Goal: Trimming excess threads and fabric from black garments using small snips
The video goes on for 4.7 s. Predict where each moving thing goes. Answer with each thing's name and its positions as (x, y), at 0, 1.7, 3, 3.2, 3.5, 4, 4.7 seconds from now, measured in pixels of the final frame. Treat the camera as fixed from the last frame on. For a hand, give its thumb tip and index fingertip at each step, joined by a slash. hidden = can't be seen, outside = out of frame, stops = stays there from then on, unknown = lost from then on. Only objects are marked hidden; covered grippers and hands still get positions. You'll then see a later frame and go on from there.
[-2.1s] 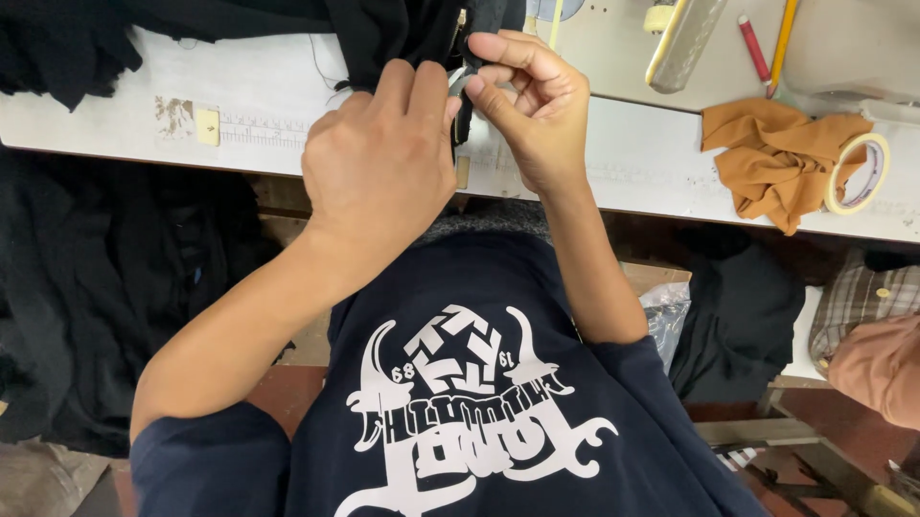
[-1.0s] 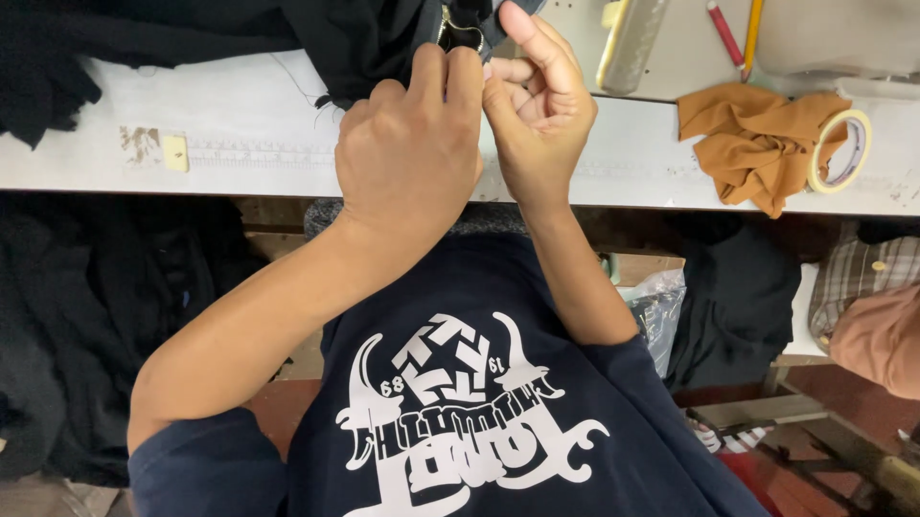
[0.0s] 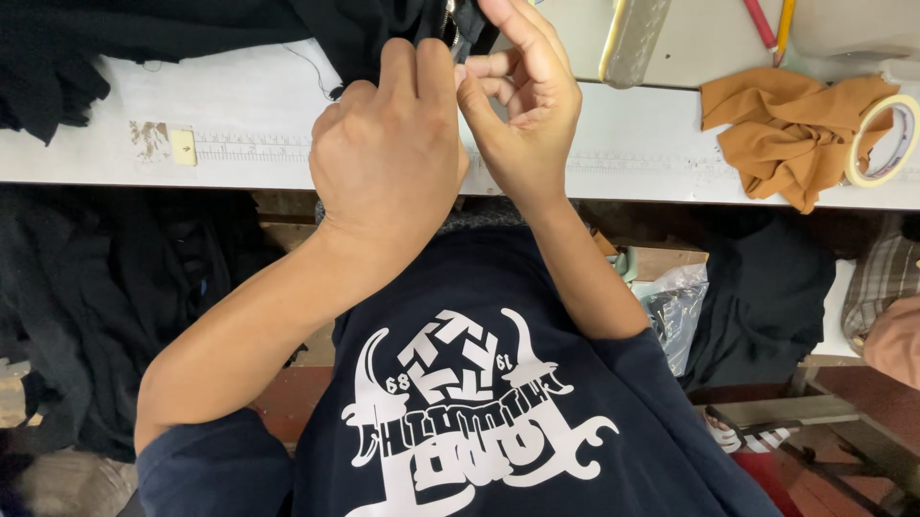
blue-handled thread snips: (460, 50) hidden (449, 132) (460, 97) (471, 48) (454, 32) (471, 69)
black garment with zipper: (352, 26) (95, 376) outside outside outside outside outside
right hand: (460, 66)/(488, 3) (219, 377)/(181, 355) (477, 101)/(465, 96) (487, 91)/(479, 77) (500, 84)/(511, 65) (455, 89)/(444, 77) (477, 71)/(499, 21)

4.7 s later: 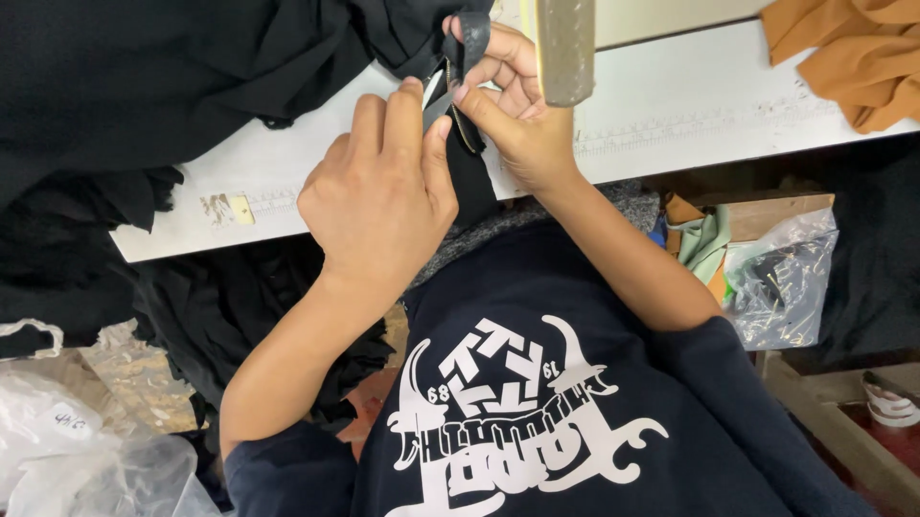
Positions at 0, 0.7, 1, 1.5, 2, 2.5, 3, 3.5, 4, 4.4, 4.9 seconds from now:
blue-handled thread snips: (434, 101) (449, 62) (448, 60) (441, 67) (411, 50) (392, 28) (386, 47) (267, 22) (447, 80) (450, 76) (423, 79)
black garment with zipper: (273, 57) (262, 39) (260, 45) (263, 43) (232, 32) (252, 41) (251, 41) (136, 53) (256, 46) (257, 45) (246, 39)
left hand: (440, 117)/(408, 88) (435, 88)/(416, 84) (437, 79)/(415, 114) (445, 81)/(406, 108) (461, 91)/(428, 31) (454, 31)/(398, 58) (430, 28)/(384, 62) (317, 15)/outside (447, 89)/(437, 19) (448, 87)/(438, 24) (461, 81)/outside
right hand: (454, 91)/(463, 36) (459, 66)/(485, 46) (453, 70)/outside (453, 83)/outside (448, 91)/outside (453, 85)/(467, 80) (443, 81)/(445, 65) (468, 59)/(469, 56) (475, 51)/(471, 29) (471, 54)/(464, 41) (475, 64)/(475, 50)

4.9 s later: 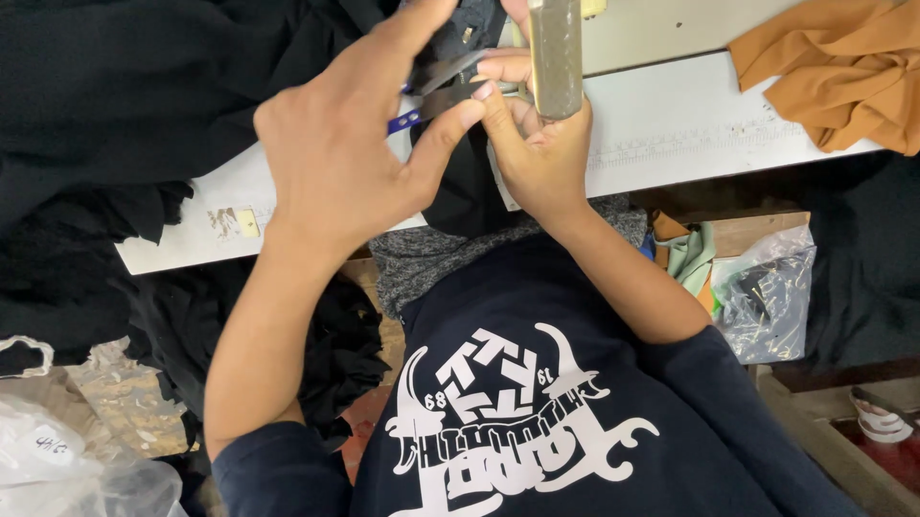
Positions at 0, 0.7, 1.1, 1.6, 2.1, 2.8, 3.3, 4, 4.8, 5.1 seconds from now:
blue-handled thread snips: (436, 96) (428, 62) (455, 105) (456, 112) (466, 99) (451, 83) (468, 111) (466, 107) (444, 115) (445, 84)
black garment with zipper: (273, 60) (268, 64) (284, 71) stops
left hand: (470, 98)/(439, 9) (456, 77)/(436, 24) (456, 113)/(451, 53) (461, 117)/(453, 57) (456, 105)/(460, 67) (446, 88)/(439, 71) (467, 119)/(456, 68) (464, 122)/(458, 67) (461, 120)/(452, 63) (442, 105)/(468, 51)
right hand: (480, 85)/(479, 72) (476, 75)/(483, 45) (486, 73)/(479, 57) (480, 81)/(468, 70) (483, 91)/(483, 82) (484, 93)/(481, 91) (484, 88)/(477, 87) (486, 90)/(479, 80) (491, 105)/(485, 97) (491, 113)/(487, 104)

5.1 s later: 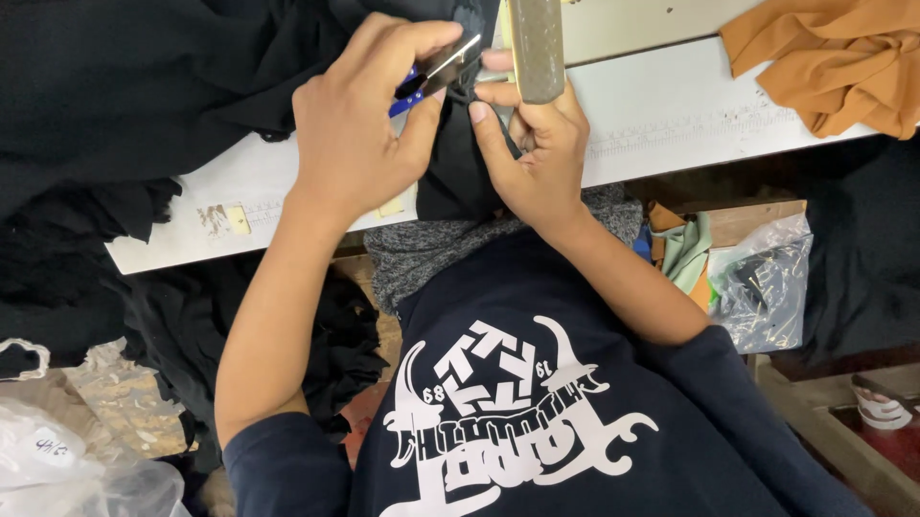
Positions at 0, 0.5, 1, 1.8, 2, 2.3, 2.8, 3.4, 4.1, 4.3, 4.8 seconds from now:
blue-handled thread snips: (431, 76) (422, 117) (437, 104) (441, 92) (438, 88) (424, 67) (463, 113) (465, 105) (463, 104) (463, 97) (459, 97)
left hand: (429, 98)/(454, 42) (441, 118)/(444, 112) (447, 107)/(448, 89) (446, 98)/(442, 101) (444, 99)/(441, 98) (442, 81)/(424, 69) (462, 131)/(448, 76) (459, 125)/(445, 71) (465, 119)/(446, 69) (455, 111)/(448, 74) (417, 103)/(448, 84)
right hand: (480, 105)/(476, 96) (483, 120)/(480, 106) (492, 111)/(490, 102) (487, 107)/(482, 101) (478, 100)/(476, 90) (470, 93)/(474, 82) (478, 83)/(474, 75) (478, 86)/(472, 76) (481, 90)/(473, 76) (481, 91)/(476, 80) (487, 97)/(480, 90)

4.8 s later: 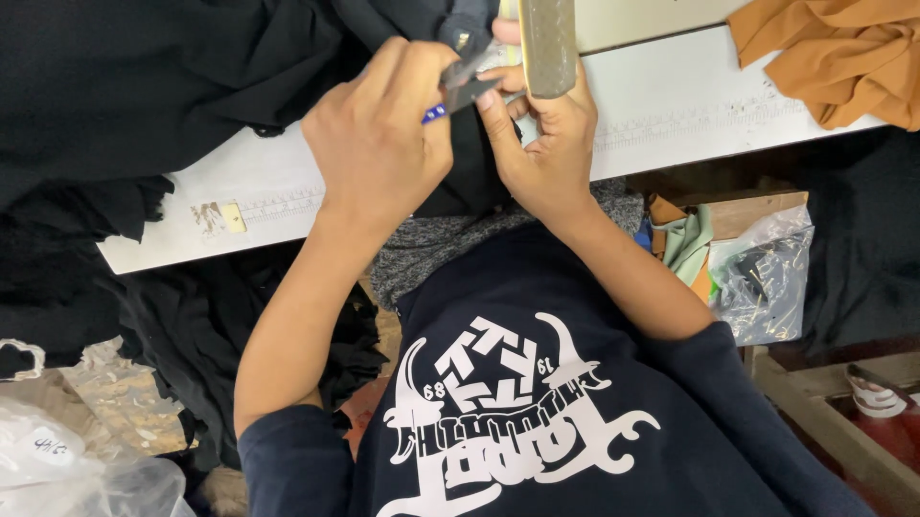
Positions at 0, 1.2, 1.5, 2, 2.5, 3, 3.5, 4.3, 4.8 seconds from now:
black garment with zipper: (273, 65) (269, 71) (267, 69) (271, 70) (277, 70) (276, 69) (264, 49) (288, 43) (290, 47)
left hand: (413, 95)/(445, 75) (451, 115)/(437, 58) (449, 115)/(437, 56) (449, 102)/(441, 59) (442, 103)/(448, 68) (433, 89)/(450, 61) (411, 85)/(455, 34) (466, 94)/(450, 44) (465, 92)/(449, 41)
right hand: (486, 88)/(479, 81) (474, 73)/(467, 61) (475, 70)/(462, 61) (474, 81)/(463, 65) (478, 84)/(469, 70) (483, 85)/(470, 77) (474, 58)/(468, 59) (478, 51)/(475, 44) (482, 54)/(477, 44)

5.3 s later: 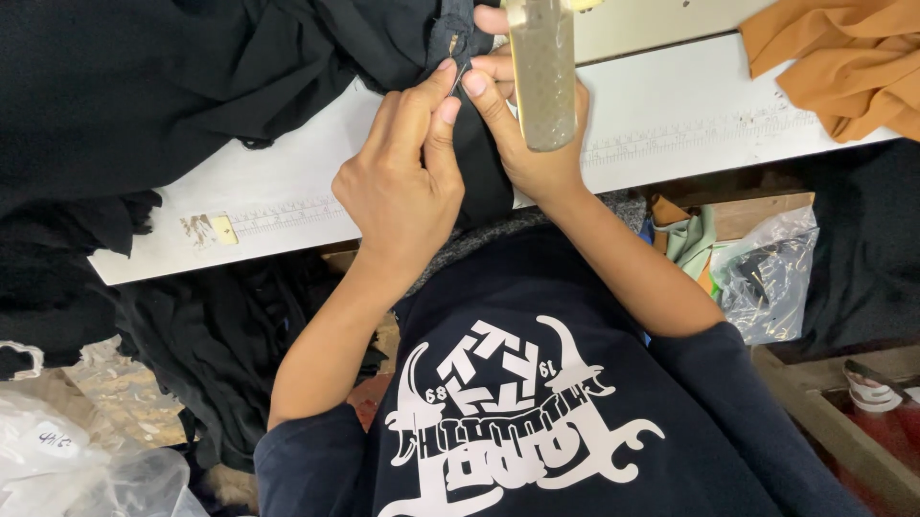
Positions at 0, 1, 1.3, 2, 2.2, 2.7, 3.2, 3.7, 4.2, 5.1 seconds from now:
blue-handled thread snips: (456, 83) (440, 72) (429, 92) (449, 104) (451, 103) (458, 99) (462, 90) (450, 103) (461, 77) (464, 100)
black garment with zipper: (270, 69) (258, 74) (254, 69) (248, 78) (248, 77) (251, 78) (254, 79) (264, 78) stops
left hand: (442, 99)/(447, 67) (389, 69)/(419, 54) (461, 102)/(407, 26) (453, 124)/(428, 63) (455, 125)/(429, 64) (461, 122)/(438, 62) (458, 103)/(444, 59) (435, 87)/(445, 79) (400, 67)/(438, 53) (465, 119)/(440, 57)
right hand: (472, 77)/(469, 63) (461, 68)/(476, 18) (467, 73)/(457, 60) (472, 80)/(461, 72) (473, 82)/(462, 71) (481, 82)/(471, 71) (481, 83)/(476, 63) stops

